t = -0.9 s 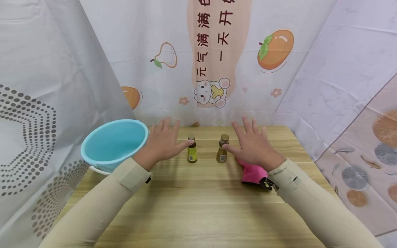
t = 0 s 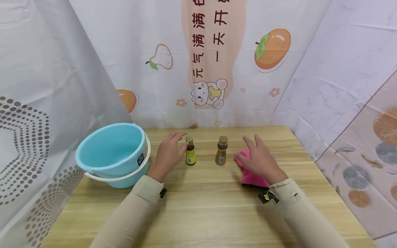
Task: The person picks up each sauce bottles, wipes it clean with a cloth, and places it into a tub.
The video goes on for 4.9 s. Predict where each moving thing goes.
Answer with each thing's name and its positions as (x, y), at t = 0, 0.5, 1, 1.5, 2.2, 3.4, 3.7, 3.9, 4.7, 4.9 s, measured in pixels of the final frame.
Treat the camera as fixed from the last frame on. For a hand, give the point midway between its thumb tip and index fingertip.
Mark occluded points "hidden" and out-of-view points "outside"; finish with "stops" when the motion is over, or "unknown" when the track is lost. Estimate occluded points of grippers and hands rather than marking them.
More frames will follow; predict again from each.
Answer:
dark sauce bottle with yellow-green label: (190, 153) (191, 153) (191, 154) (191, 154) (191, 155) (191, 165) stops
pink cloth: (251, 172) (247, 164) (247, 159) (245, 159) (242, 161) (241, 159) (238, 158) (231, 158) (210, 161) (209, 162)
left hand: (186, 138) (190, 141) (190, 141) (189, 141) (190, 141) (191, 151) (191, 152) stops
right hand: (239, 145) (246, 153) (242, 165) (247, 165) (245, 165) (243, 164) (240, 162) (232, 160) (210, 165) (208, 165)

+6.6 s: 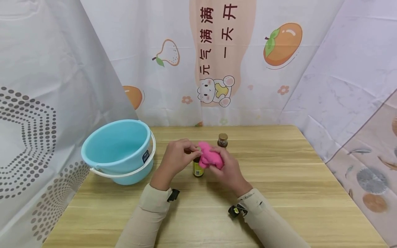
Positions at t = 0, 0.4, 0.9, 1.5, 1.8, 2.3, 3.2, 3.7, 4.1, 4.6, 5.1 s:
pink cloth: (210, 156) (207, 160) (208, 158) (210, 163) (209, 166) (209, 167) (210, 156) (210, 159) (210, 163) stops
right hand: (207, 159) (202, 158) (204, 159) (203, 163) (202, 165) (203, 166) (204, 156) (204, 159) (204, 163) stops

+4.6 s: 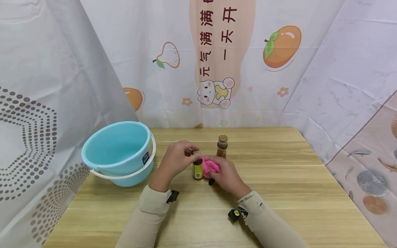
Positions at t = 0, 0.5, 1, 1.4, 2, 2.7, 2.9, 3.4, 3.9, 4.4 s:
pink cloth: (210, 167) (210, 166) (211, 159) (211, 161) (211, 166) (211, 168) (211, 167) (212, 161) (212, 161) (212, 166)

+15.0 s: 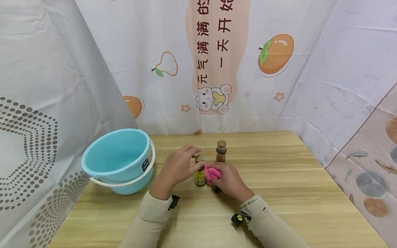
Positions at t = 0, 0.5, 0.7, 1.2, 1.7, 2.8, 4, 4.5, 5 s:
pink cloth: (212, 174) (213, 173) (213, 171) (213, 166) (213, 169) (212, 174) (212, 170) (212, 175) (212, 174)
right hand: (207, 176) (207, 173) (207, 172) (207, 167) (206, 171) (206, 174) (206, 171) (206, 176) (207, 176)

